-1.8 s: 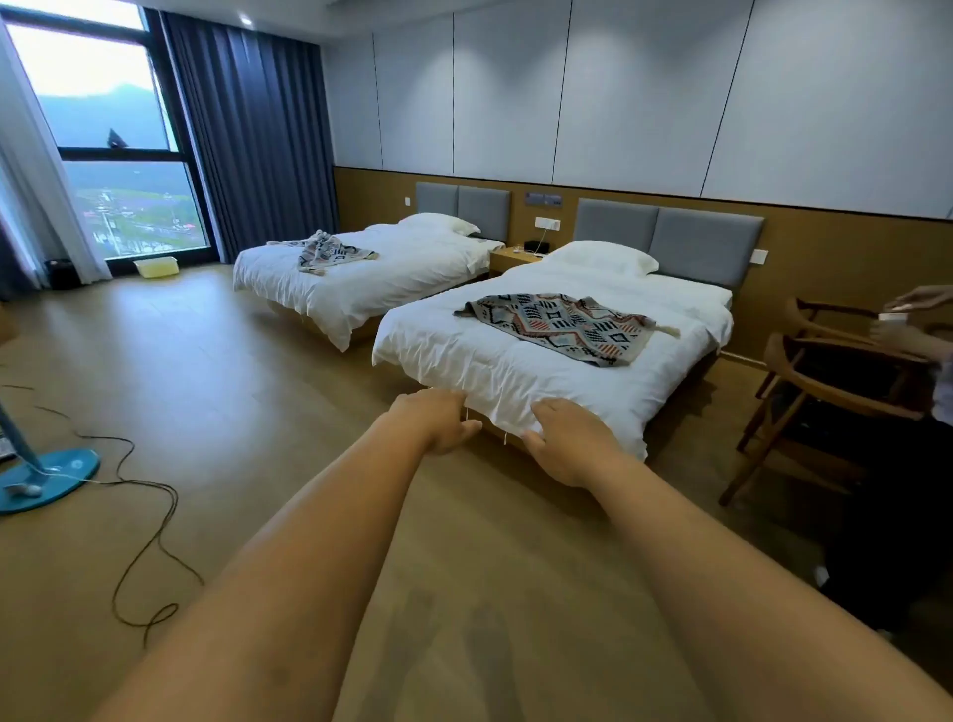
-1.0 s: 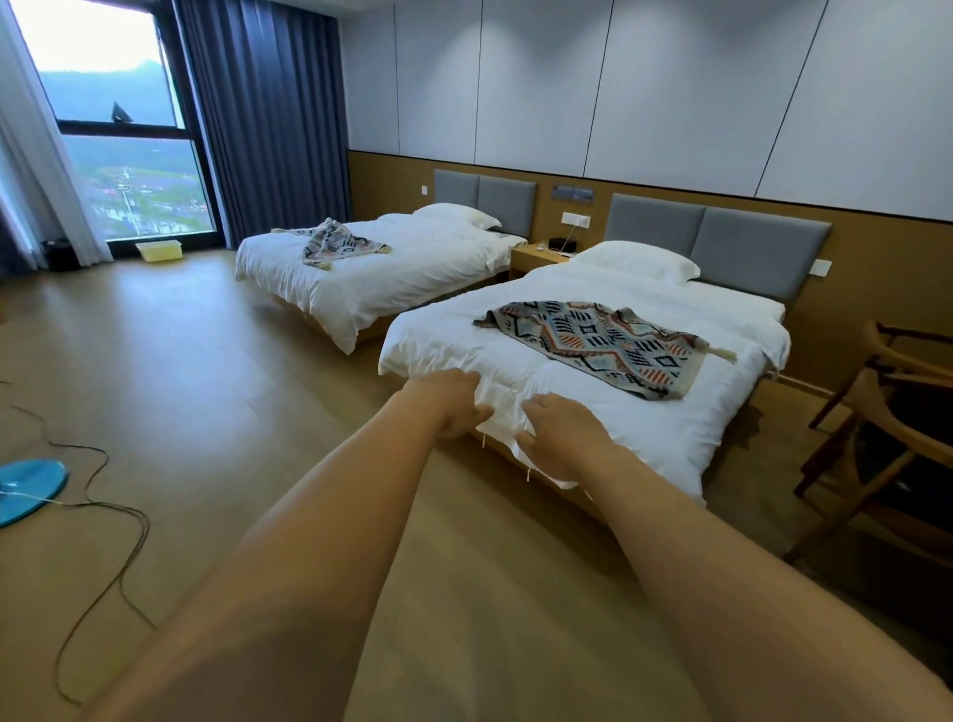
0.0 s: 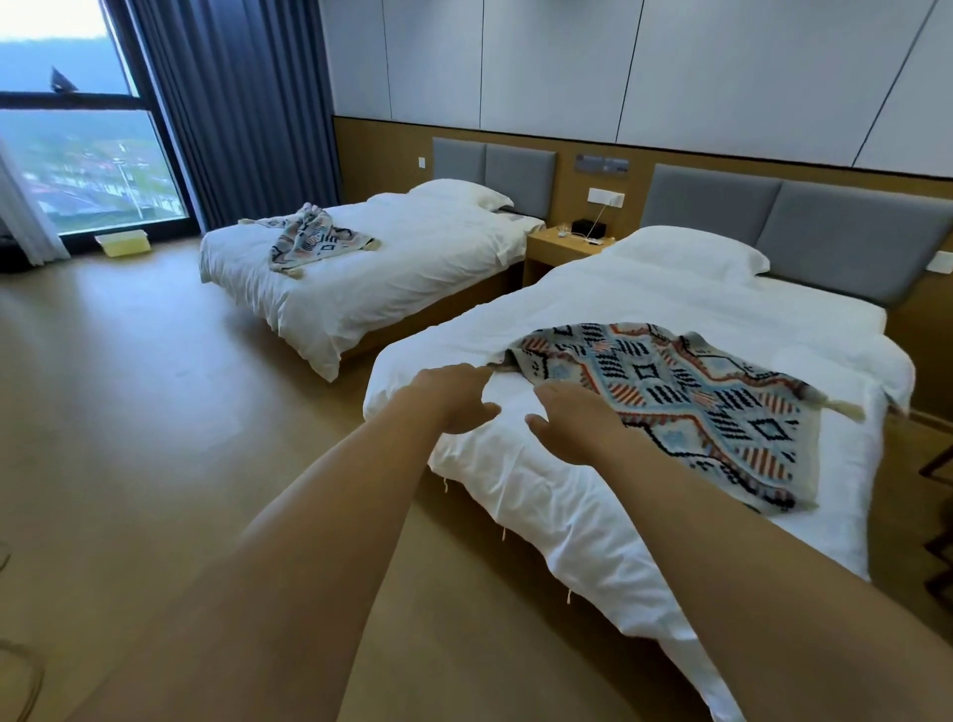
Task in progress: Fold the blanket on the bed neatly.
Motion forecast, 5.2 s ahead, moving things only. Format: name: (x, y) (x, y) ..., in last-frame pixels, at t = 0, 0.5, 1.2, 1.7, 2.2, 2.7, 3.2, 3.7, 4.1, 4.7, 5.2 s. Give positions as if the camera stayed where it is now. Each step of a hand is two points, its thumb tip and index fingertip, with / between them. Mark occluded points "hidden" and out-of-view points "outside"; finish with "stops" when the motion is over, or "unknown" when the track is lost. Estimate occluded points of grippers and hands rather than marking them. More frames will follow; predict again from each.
patterned knit blanket with tassels: (655, 387) (655, 387) (655, 387) (655, 387) (655, 387) (647, 389) (658, 405) (658, 403) (653, 394) (609, 353) (577, 363)
left hand: (501, 404)/(488, 367) (454, 330)/(452, 314) (469, 283)/(471, 276) (514, 277)/(522, 277) (531, 306)/(544, 310) (555, 328)/(549, 336) (591, 327)/(594, 337) (585, 328)/(584, 335) (578, 327)/(569, 327) (549, 273)/(549, 275) (530, 289)/(528, 299)
right hand: (528, 410)/(539, 392) (477, 338)/(486, 328) (494, 292)/(502, 296) (533, 285)/(534, 290) (545, 305)/(555, 312) (544, 331)/(558, 335) (567, 341)/(573, 339) (562, 348)/(576, 347) (564, 334)/(568, 337) (536, 292)/(535, 294) (511, 316)/(509, 321)

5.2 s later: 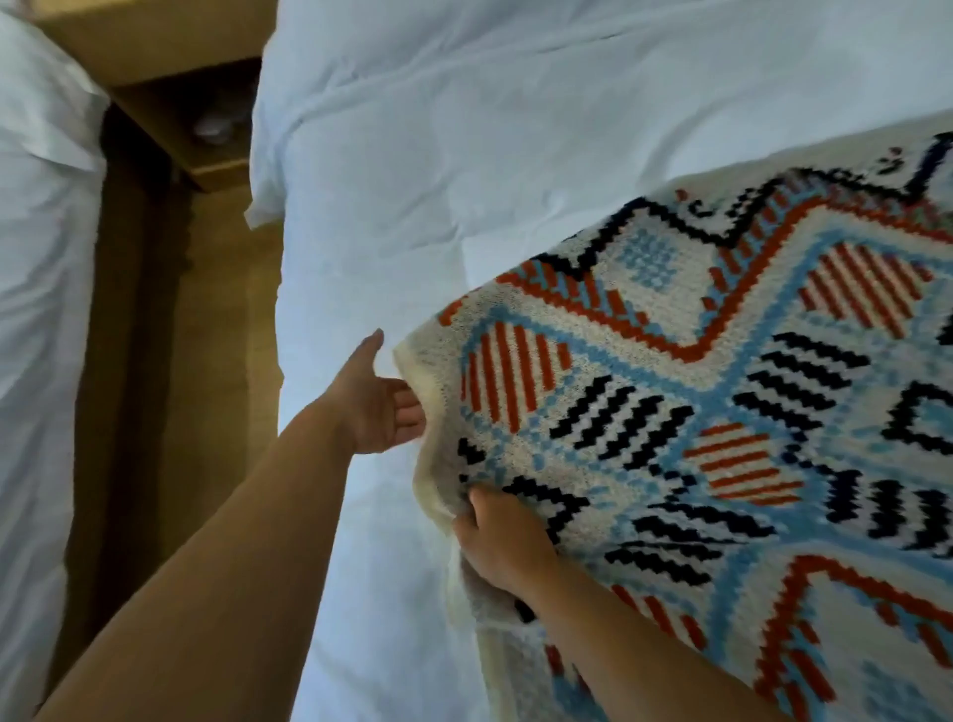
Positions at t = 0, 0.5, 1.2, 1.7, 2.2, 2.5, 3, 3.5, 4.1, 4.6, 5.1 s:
patterned knit blanket with tassels: (730, 432) (688, 409) (712, 426) (778, 436) (761, 431) (732, 493) (741, 473) (886, 589) (899, 572) (816, 493) (840, 423)
left hand: (390, 331)/(434, 384) (378, 244)/(368, 226) (421, 420)/(407, 440) (516, 646)/(506, 647) (512, 700)/(520, 704) outside outside outside outside outside outside
right hand: (460, 502)/(465, 514) (415, 455)/(424, 466) (419, 539)/(432, 511) outside/(525, 685) outside/(541, 716) outside outside outside outside outside outside

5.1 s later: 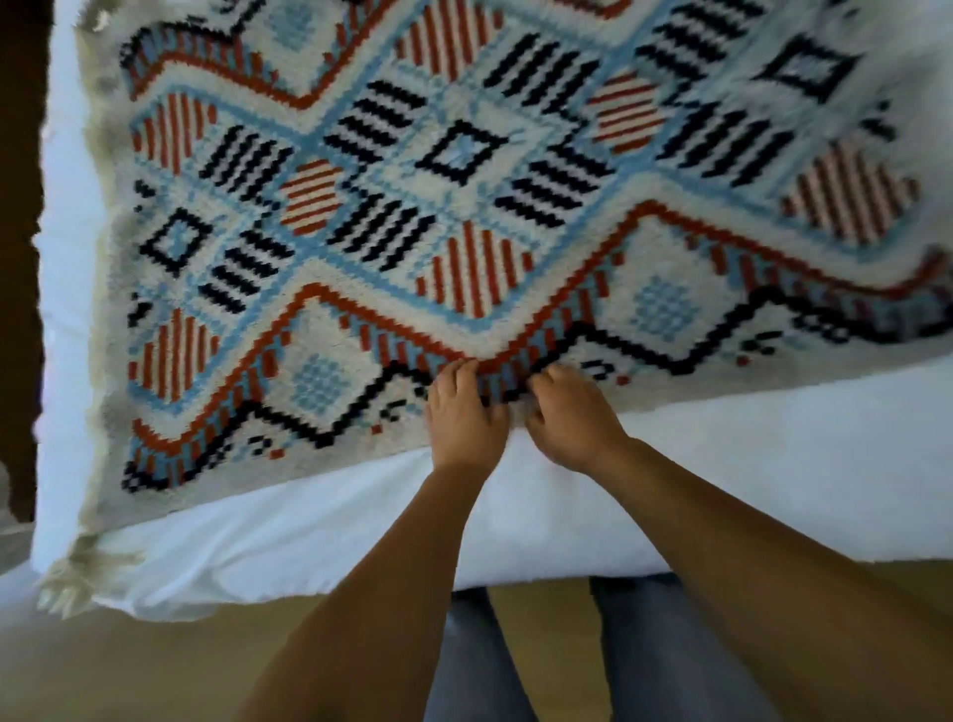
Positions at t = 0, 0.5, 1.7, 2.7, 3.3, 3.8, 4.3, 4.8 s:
patterned knit blanket with tassels: (462, 179) (575, 171) (698, 138) (530, 154) (335, 227) (188, 284) (166, 274) (88, 323)
left hand: (492, 399)/(468, 359) (756, 341)/(745, 316) outside (627, 378)/(637, 373) (336, 429)/(332, 462) (103, 529)/(118, 535) (97, 513)/(111, 515) (67, 545)/(86, 522)
right hand: (526, 401)/(530, 384) (864, 349)/(841, 309) outside/(937, 271) (735, 212)/(740, 230) (377, 271)/(385, 291) (109, 376)/(104, 396) (124, 394)/(124, 407) (112, 405)/(96, 422)

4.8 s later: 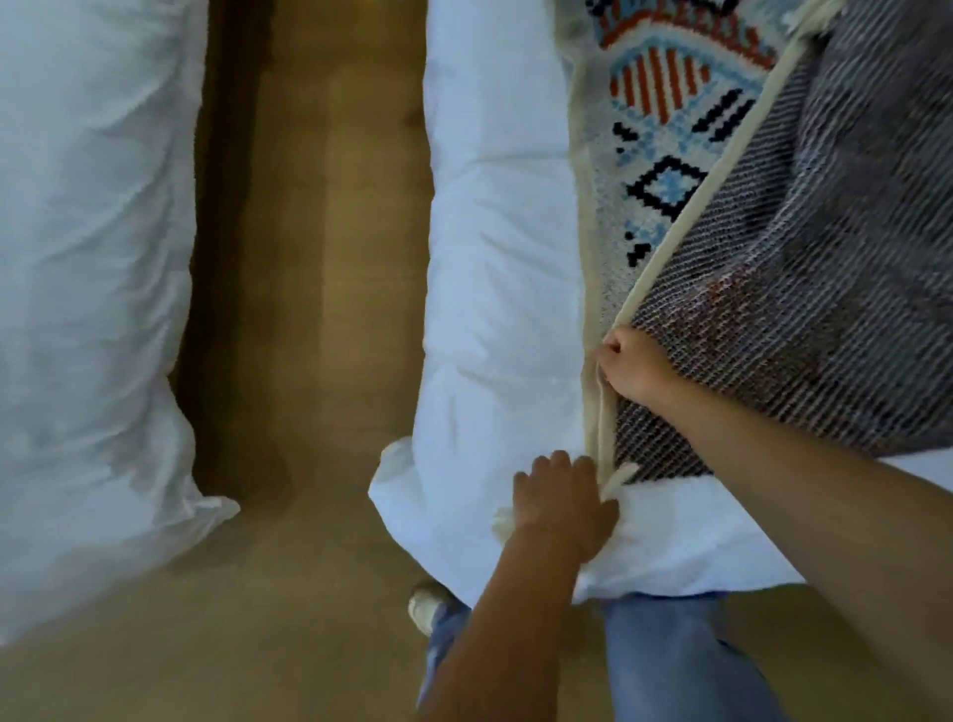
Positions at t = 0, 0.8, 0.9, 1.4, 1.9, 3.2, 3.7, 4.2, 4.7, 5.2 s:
patterned knit blanket with tassels: (782, 238) (812, 231) (817, 239) (819, 218) (788, 170) (738, 78) (731, 59) (714, 47) (741, 75) (767, 174)
left hand: (608, 495)/(579, 474) (614, 230)/(620, 226) (630, 208)/(642, 210) (714, 71)/(724, 69) (777, 43)/(826, 36) (523, 8)/outside (554, 8)/outside outside (536, 57)/(577, 56) (601, 189)/(615, 192)
right hand: (597, 347)/(602, 361) (657, 237)/(654, 247) (671, 225)/(668, 235) (714, 124)/(716, 135) (770, 79)/(788, 84) (560, 59)/(571, 65) (558, 16)/(583, 32) (545, 20)/(551, 33) (565, 70)/(578, 78) (599, 269)/(607, 276)

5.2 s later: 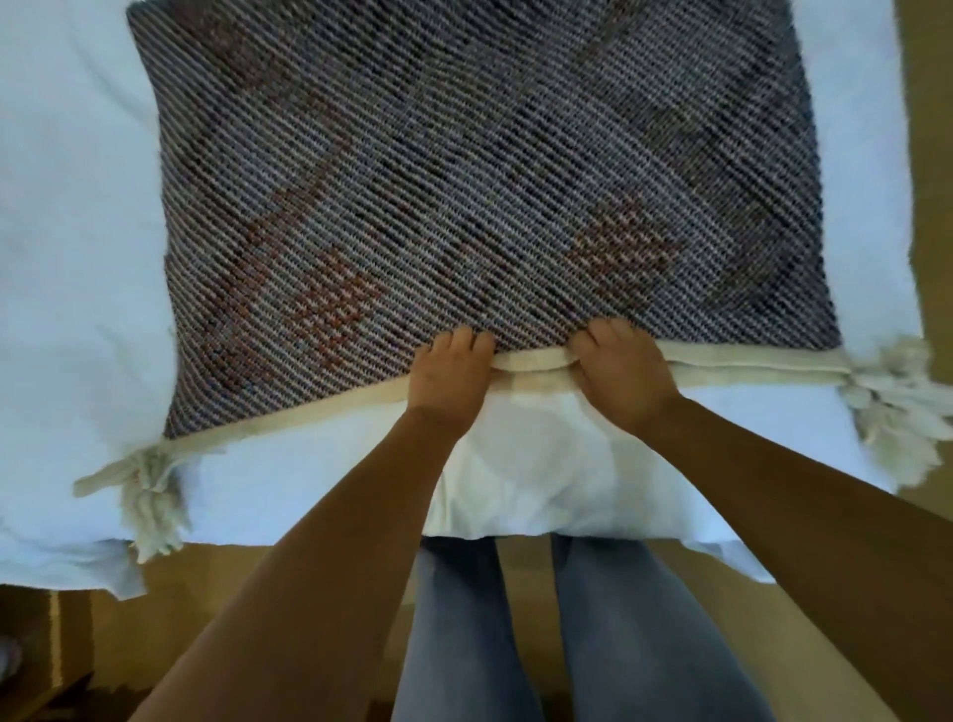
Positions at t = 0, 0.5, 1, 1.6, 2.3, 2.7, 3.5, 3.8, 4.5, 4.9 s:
patterned knit blanket with tassels: (484, 179) (496, 167) (558, 123) (559, 99) (333, 177) (291, 198) (280, 211) (279, 207) (322, 212) (315, 187)
left hand: (482, 360)/(481, 341) (589, 344)/(569, 330) (817, 151)/(753, 136) (723, 92)/(696, 109) (264, 126)/(259, 143) (162, 215)/(167, 230) (204, 395)/(201, 383) (216, 368)/(193, 372) (199, 54)/(178, 77) outside/(167, 14)
right hand: (582, 364)/(589, 354) (632, 325)/(639, 319) (777, 222)/(788, 248) (689, 207)/(706, 223) (242, 258)/(270, 260) (162, 325)/(187, 321) unknown

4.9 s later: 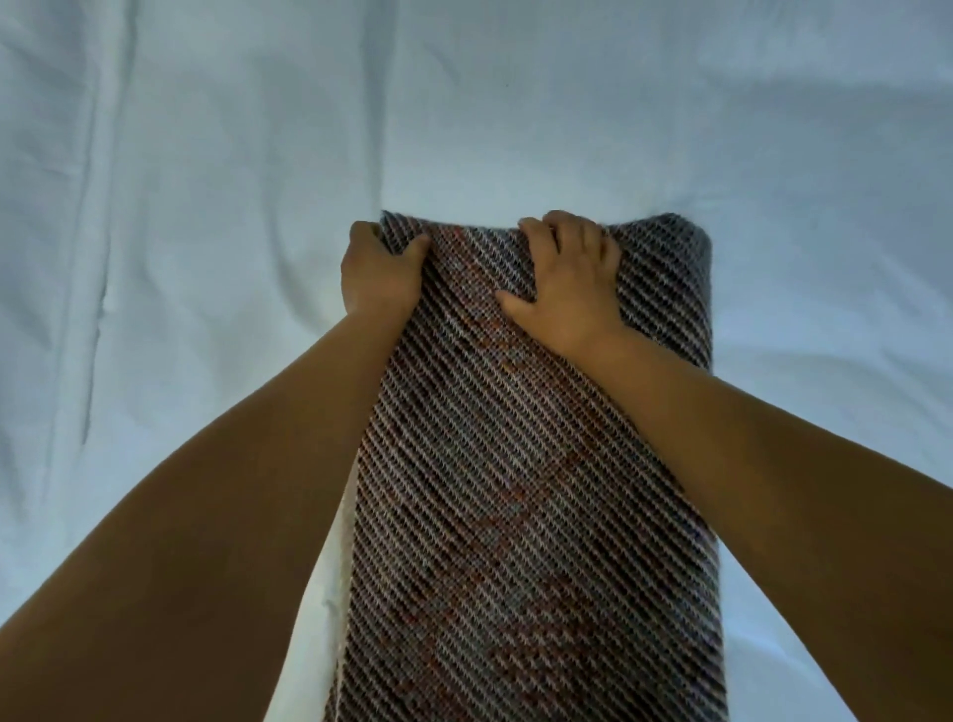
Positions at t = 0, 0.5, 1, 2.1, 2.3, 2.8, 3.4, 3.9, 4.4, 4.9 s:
patterned knit blanket with tassels: (536, 476) (530, 466) (537, 459) (537, 475) (533, 467) (535, 487) (534, 465) (529, 530) (526, 673) (526, 653)
left hand: (419, 226)/(385, 232) (381, 236)/(360, 253) (536, 290)/(527, 232) (531, 600)/(500, 536) (483, 633)/(446, 575) (503, 449)/(469, 382) (527, 306)/(486, 221) (482, 312)/(456, 281) (406, 616)/(410, 579) outside
right hand: (498, 291)/(526, 221) (600, 286)/(678, 281) (543, 314)/(557, 256) (540, 591)/(559, 524) (582, 634)/(608, 569) (576, 492)/(603, 427) (577, 323)/(609, 224) (652, 312)/(685, 287) (689, 618)/(711, 603) outside/(651, 721)

